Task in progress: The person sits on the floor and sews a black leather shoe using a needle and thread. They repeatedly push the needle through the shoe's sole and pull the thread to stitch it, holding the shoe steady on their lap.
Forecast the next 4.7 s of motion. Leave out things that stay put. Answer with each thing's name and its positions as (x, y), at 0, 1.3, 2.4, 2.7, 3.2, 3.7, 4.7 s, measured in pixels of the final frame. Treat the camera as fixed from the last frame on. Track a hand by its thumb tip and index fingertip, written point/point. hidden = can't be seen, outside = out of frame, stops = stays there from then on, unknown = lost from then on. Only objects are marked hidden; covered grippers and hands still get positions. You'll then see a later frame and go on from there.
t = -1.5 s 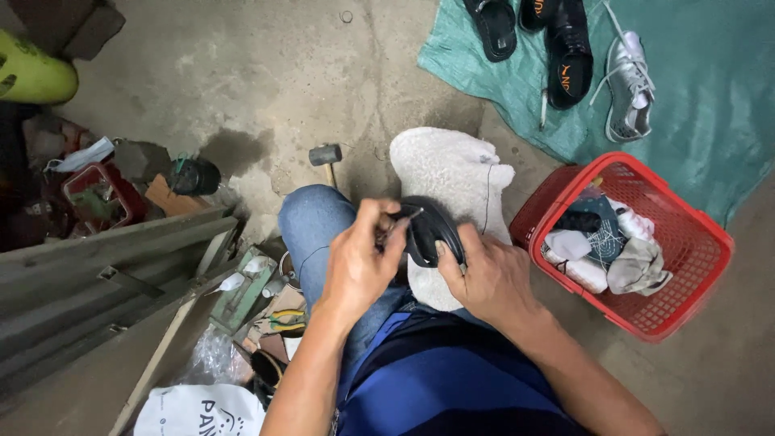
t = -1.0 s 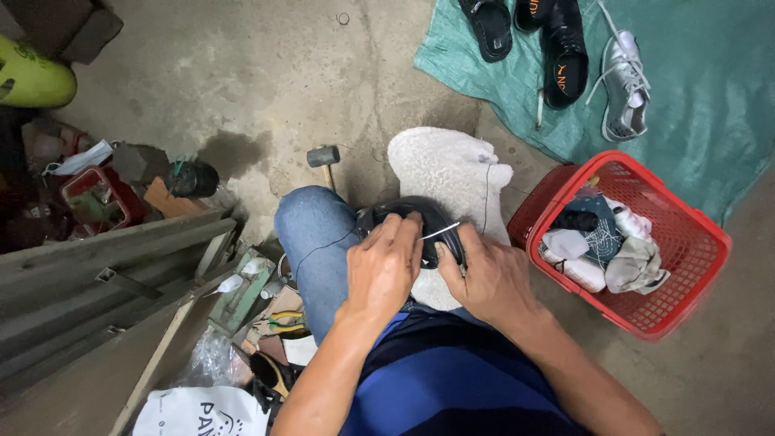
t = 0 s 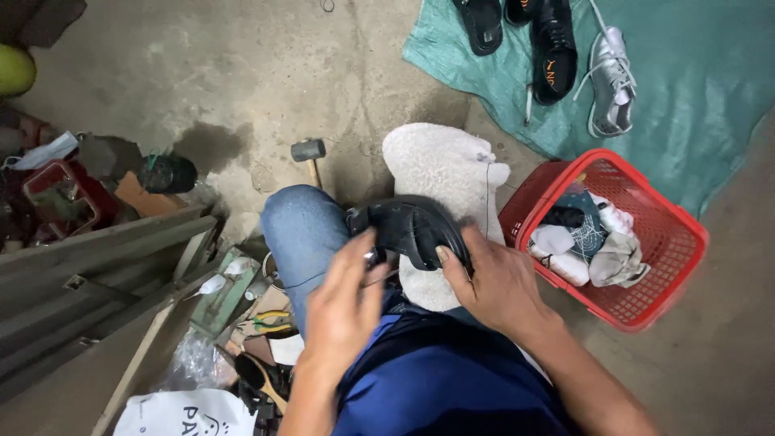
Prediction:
stitching awl needle: (369, 258) (443, 296) (436, 247) (457, 242) (464, 241) (420, 238) (458, 219)
black thread: hidden (336, 282) (340, 247) (341, 237) stops
left hand: (373, 274)/(363, 241) (437, 290)/(448, 251) (424, 295)/(426, 251) (441, 283)/(454, 247) (447, 280)/(460, 245) (385, 272)/(413, 239) (439, 255)/(454, 221)
right hand: (444, 255)/(466, 250) (457, 282)/(461, 224) (474, 239)/(474, 257) (474, 242)/(480, 256) (476, 243)/(479, 256) (427, 250)/(455, 256) (466, 229)/(486, 248)

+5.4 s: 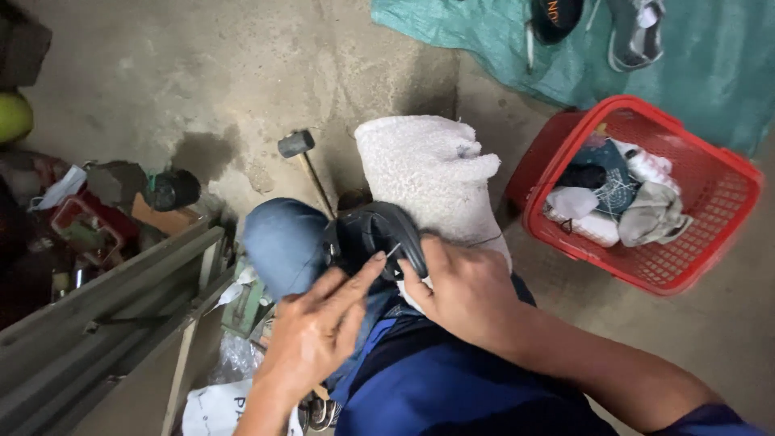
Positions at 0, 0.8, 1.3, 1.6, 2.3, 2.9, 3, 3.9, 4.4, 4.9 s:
black leather sandal: (378, 240) (361, 233) (332, 260) (349, 262) (337, 264) (328, 279) (329, 284) (350, 265) (360, 257) (375, 255)
stitching awl needle: (390, 252) hidden hidden (334, 260) (333, 265) (283, 318) (283, 326) (346, 294) (370, 318) (366, 267)
black thread: (475, 242) (475, 242) (475, 242) (408, 209) (350, 265) (297, 295) (295, 306) (258, 330) (273, 316) (251, 335)
left hand: (360, 295)/(376, 258) (358, 271)/(375, 246) (290, 274)/(304, 268) (314, 278)/(327, 279) (331, 284)/(332, 273) (308, 316)/(295, 332) (289, 324)/(285, 346) (354, 288)/(344, 277) (378, 293)/(377, 312) (361, 263)/(354, 264)
right hand: (403, 263)/(433, 264) (382, 258)/(407, 252) (454, 230)/(435, 234) (511, 197)/(529, 175) (370, 258)/(353, 248) (362, 280)/(340, 262) (377, 280)/(358, 268) (370, 293)/(381, 258) (394, 273)/(401, 246) (395, 277)/(406, 258)

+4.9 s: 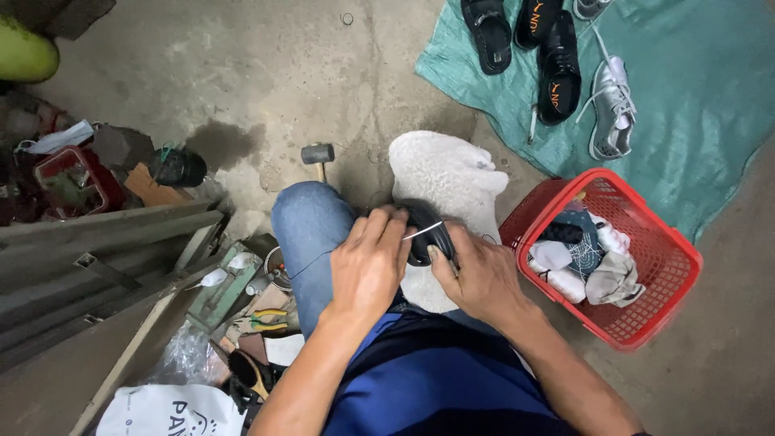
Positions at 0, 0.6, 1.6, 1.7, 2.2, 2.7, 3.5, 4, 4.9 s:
black leather sandal: (418, 230) (402, 234) (401, 237) (405, 236) (411, 230) (429, 241) (434, 234) (433, 234) (421, 217)
stitching awl needle: (414, 234) (151, 359) (394, 290) (409, 285) (440, 277) (455, 262) (482, 236) (479, 235) hidden
black thread: (312, 260) (301, 306) (453, 244) (461, 249) (335, 274) (324, 257) (308, 232) stops
left hand: (410, 229)/(404, 229) (184, 340)/(177, 352) (414, 279)/(422, 256) (421, 280)/(431, 252) (446, 264)/(453, 241) (314, 274)/(317, 259) (466, 269)/(479, 239) (459, 269)/(474, 240) (404, 250)/(429, 221)
right hand: (434, 250)/(443, 239) (422, 257)/(433, 230) (537, 221)/(527, 252) (493, 250)/(490, 235) (454, 269)/(469, 243) (487, 241)/(501, 260) (489, 235)/(503, 255) (483, 240)/(504, 256) (425, 239)/(451, 226)

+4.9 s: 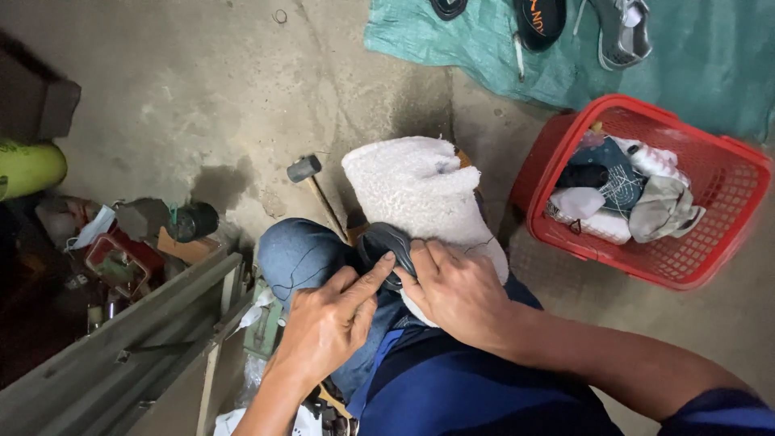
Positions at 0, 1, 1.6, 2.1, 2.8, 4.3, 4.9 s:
black leather sandal: (383, 249) (353, 280) (342, 293) (336, 301) (295, 345) (356, 307) (349, 301)
black thread: (300, 266) (428, 234) (450, 236) (437, 245) (404, 292) (310, 287) (316, 278)
left hand: (370, 294)/(389, 255) (317, 303)/(325, 292) (307, 315)/(315, 310) (306, 320)/(314, 315) (260, 377)/(274, 368) (357, 318)/(352, 322) (361, 312)/(342, 325)
right hand: (394, 271)/(418, 249) (531, 193)/(529, 178) (342, 320)/(334, 311) (338, 326)/(326, 321) (286, 390)/(277, 398) (405, 313)/(345, 302) (384, 319)/(342, 304)

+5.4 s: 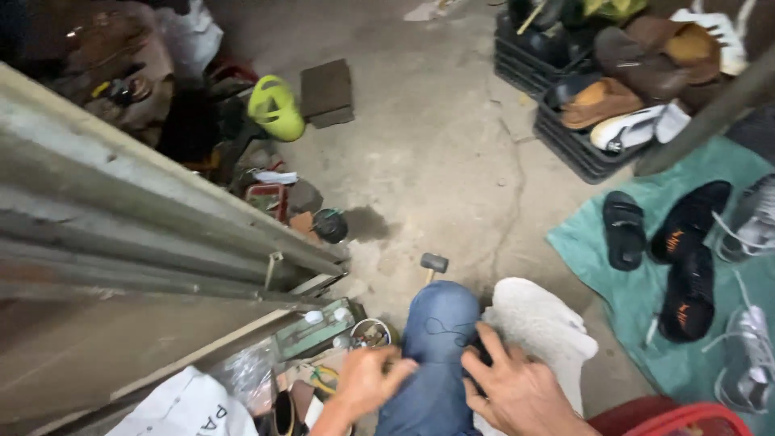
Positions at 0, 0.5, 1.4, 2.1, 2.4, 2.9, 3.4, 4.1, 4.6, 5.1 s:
black leather sandal: (481, 351) (478, 362) (497, 360) (530, 366) (533, 359) (537, 361) (533, 367) (525, 366) (532, 364) (541, 357)
stitching awl needle: (441, 369) (425, 372) (453, 363) (466, 356) (521, 372) (537, 380) (467, 378) (473, 388) (527, 431) (539, 416)
black thread: (443, 329) (518, 385) hidden (430, 317) (430, 317) (435, 314) (434, 318) (414, 340) (429, 364) (444, 355)
left hand: (421, 368)/(394, 379) (457, 379)/(452, 341) (479, 366)/(482, 349) (483, 359)/(493, 343) (534, 377)/(542, 374) (545, 371)/(518, 377) (500, 398)/(485, 400) (488, 392)/(493, 349) (535, 417)/(570, 408) (563, 403)/(586, 403)
right hand: (465, 383)/(471, 362) (532, 397)/(566, 428) (519, 392)/(538, 383) (560, 396)/(577, 425) (559, 389)/(576, 418) (552, 395)/(581, 420) (558, 401)/(590, 430) (551, 405)/(582, 435) (578, 413)/(604, 429) (772, 431)/outside

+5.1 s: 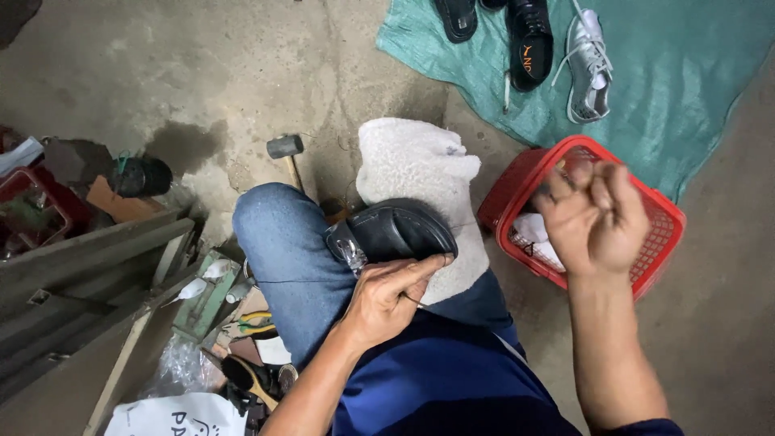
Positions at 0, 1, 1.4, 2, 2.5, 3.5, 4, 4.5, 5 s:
black leather sandal: (392, 235) (390, 231) (405, 245) (420, 342) (421, 351) (421, 240) (410, 232) stops
stitching awl needle: (412, 299) (409, 289) (329, 318) (334, 393) (341, 377) (447, 272) (486, 233) (456, 223) (455, 224)
black thread: (309, 281) (303, 283) (461, 210) (447, 211) (465, 245) hidden hidden hidden hidden
left hand: (430, 269)/(450, 255) (429, 265)/(447, 251) (362, 288)/(365, 263) (385, 369)/(360, 291) (383, 355)/(367, 281) (379, 256)/(389, 227) (464, 282)/(474, 236) (444, 256)/(451, 226) (441, 255)/(452, 228)
right hand: (614, 169)/(604, 210) (439, 257)/(453, 245) (442, 249)/(445, 229) (450, 288)/(438, 236) (443, 307)/(459, 273) (473, 203)/(469, 209) (474, 218)/(476, 229) (471, 218)/(479, 235) (466, 223)/(480, 237)

